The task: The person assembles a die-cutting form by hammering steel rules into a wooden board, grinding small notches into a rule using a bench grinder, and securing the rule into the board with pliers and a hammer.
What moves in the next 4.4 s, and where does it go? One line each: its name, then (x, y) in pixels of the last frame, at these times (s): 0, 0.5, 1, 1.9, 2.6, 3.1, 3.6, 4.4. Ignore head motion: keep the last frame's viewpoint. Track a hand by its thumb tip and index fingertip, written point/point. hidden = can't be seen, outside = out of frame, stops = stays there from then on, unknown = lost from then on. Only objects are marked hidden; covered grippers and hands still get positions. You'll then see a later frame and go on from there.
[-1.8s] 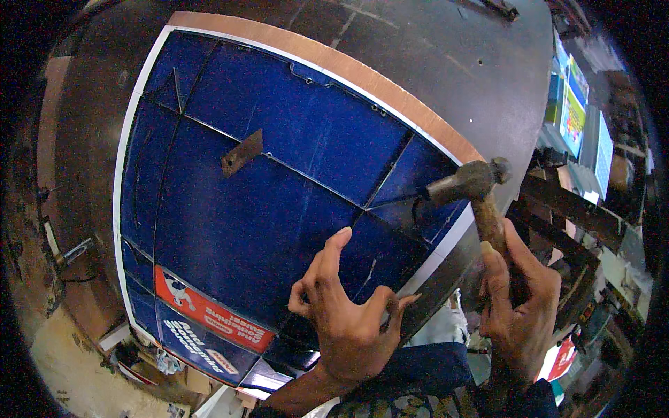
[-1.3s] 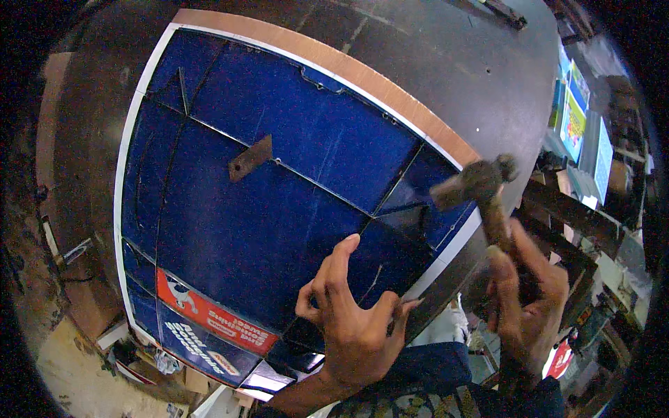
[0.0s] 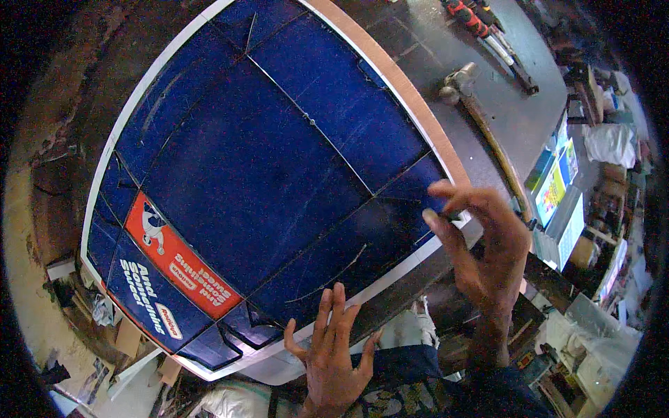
small rusty metal blade with hole: (447, 213) (440, 216) (381, 206) (258, 141) hidden hidden hidden hidden
left hand: (376, 336)/(355, 306) (367, 337)/(350, 306) (359, 345)/(336, 299) outside/(322, 414) outside outside outside outside
right hand: (435, 216)/(450, 210) (422, 222)/(447, 213) (393, 223)/(398, 222) (335, 378)/(340, 365) unknown

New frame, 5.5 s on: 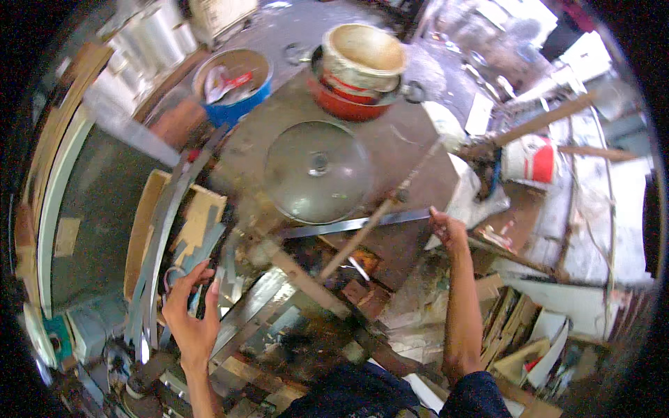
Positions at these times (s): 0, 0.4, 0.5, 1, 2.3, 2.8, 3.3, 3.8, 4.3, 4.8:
long steel rule strip: (361, 223) (521, 301) (547, 347) (248, 274) (248, 251) outside outside outside outside outside
rusty lever handle of rule cutter: (371, 343) (371, 343) (371, 343) (390, 303) (385, 314) hidden hidden hidden hidden hidden
left hand: (214, 288)/(206, 264) (485, 291)/(496, 284) (512, 313)/(513, 310) (221, 301)/(217, 300) (233, 275)/(227, 264) outside outside outside outside outside
right hand: (435, 209)/(433, 216) (529, 299)/(531, 292) (561, 348)/(565, 336) (417, 357)/(416, 352) (415, 356)/(416, 351) outside outside outside outside outside

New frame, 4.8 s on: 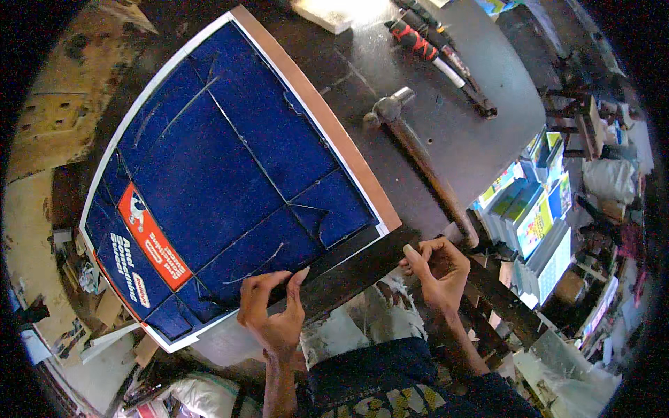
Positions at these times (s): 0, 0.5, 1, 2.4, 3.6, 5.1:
small rusty metal blade with hole: (411, 241) (405, 211) (404, 207) (317, 244) (320, 241) hidden
long steel rule strip: (322, 265) (320, 265) (325, 261) (311, 255) (312, 254) (292, 267)
left hand: (299, 272)/(286, 276) (298, 272)/(278, 274) (303, 269)/(271, 268) (305, 253)/(261, 227) (303, 250)/(265, 223) (324, 341)/(309, 338)
right hand: (404, 251)/(416, 258) (381, 243)/(395, 224) (385, 235)/(396, 225) (354, 268)/(343, 248) (355, 268)/(342, 241) (388, 211)/(413, 182)

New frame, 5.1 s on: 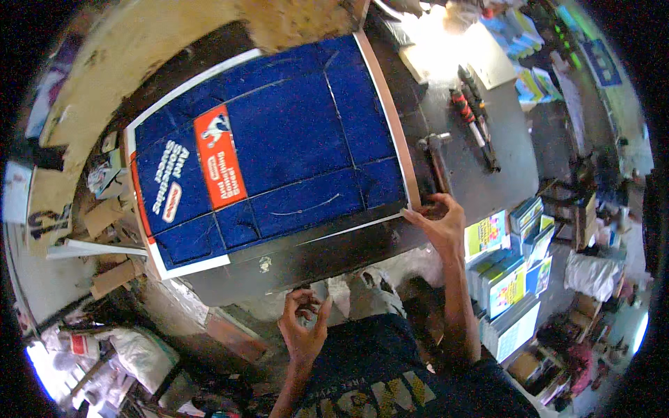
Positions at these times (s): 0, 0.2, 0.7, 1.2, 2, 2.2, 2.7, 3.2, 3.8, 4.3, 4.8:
long steel rule strip: (316, 235) (312, 230) (330, 244) (64, 311) outside outside outside outside outside outside outside
left hand: (326, 300)/(312, 296) (320, 318)/(311, 311) (253, 359)/(254, 342) (85, 335)/(78, 322) outside outside outside outside outside stops
right hand: (407, 212)/(428, 201) (394, 203)/(412, 193) (449, 254)/(449, 241) (80, 318)/(76, 309) (97, 377)/(97, 376) (109, 389)/(109, 388) (134, 401)/(132, 395) outside/(114, 417) outside/(116, 417) outside outside

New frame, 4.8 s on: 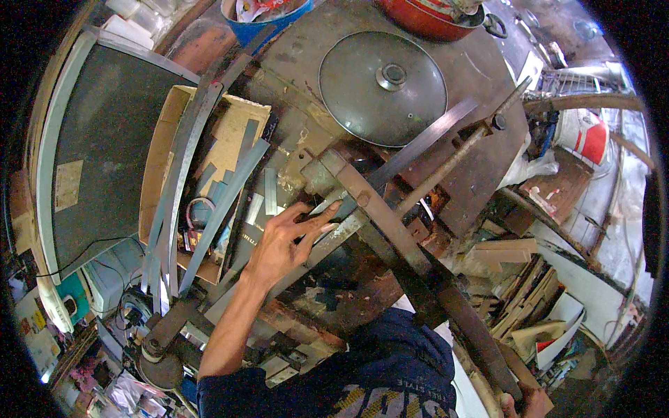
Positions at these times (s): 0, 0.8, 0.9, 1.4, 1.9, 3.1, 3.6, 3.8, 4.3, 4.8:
short steel rule piece: hidden (433, 320) (486, 356) outside outside outside outside outside outside outside
rusty lever handle of rule cutter: (470, 326) (459, 330) (493, 361) hidden hidden hidden hidden hidden hidden hidden
left hand: (321, 231)/(335, 207) (425, 336)/(431, 309) (479, 371)/(489, 354) outside outside outside outside outside outside outside
right hand: (504, 394)/(513, 391) (458, 363)/(484, 346) (457, 395)/(481, 375) outside outside outside outside outside outside outside

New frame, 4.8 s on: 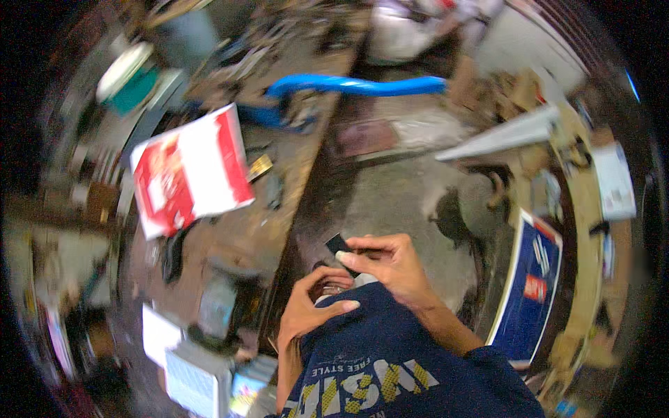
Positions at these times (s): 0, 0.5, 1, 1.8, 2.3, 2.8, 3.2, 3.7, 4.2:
short steel rule piece: (342, 252) (462, 285) (500, 331) (485, 353) stops
white block mallet with black taped grip: hidden (512, 380) (512, 380) (501, 396) (458, 395) (470, 372) (469, 372) (474, 370) (473, 396)
left hand: (360, 307)/(352, 278) (459, 296)/(454, 290) (500, 322)/(505, 326) (490, 337)/(494, 348) (491, 338)/(494, 349) (492, 346)/(502, 348) (490, 344)/(504, 349) (489, 326)/(512, 319) (490, 317)/(504, 319)
right hand: (349, 262)/(348, 249) (473, 335)/(490, 346) (460, 381)/(477, 389) (524, 376)/(522, 379) (455, 390)/(463, 390) (467, 365)/(469, 385) (466, 362)/(474, 380) (471, 358)/(477, 381) (473, 359)/(478, 375)

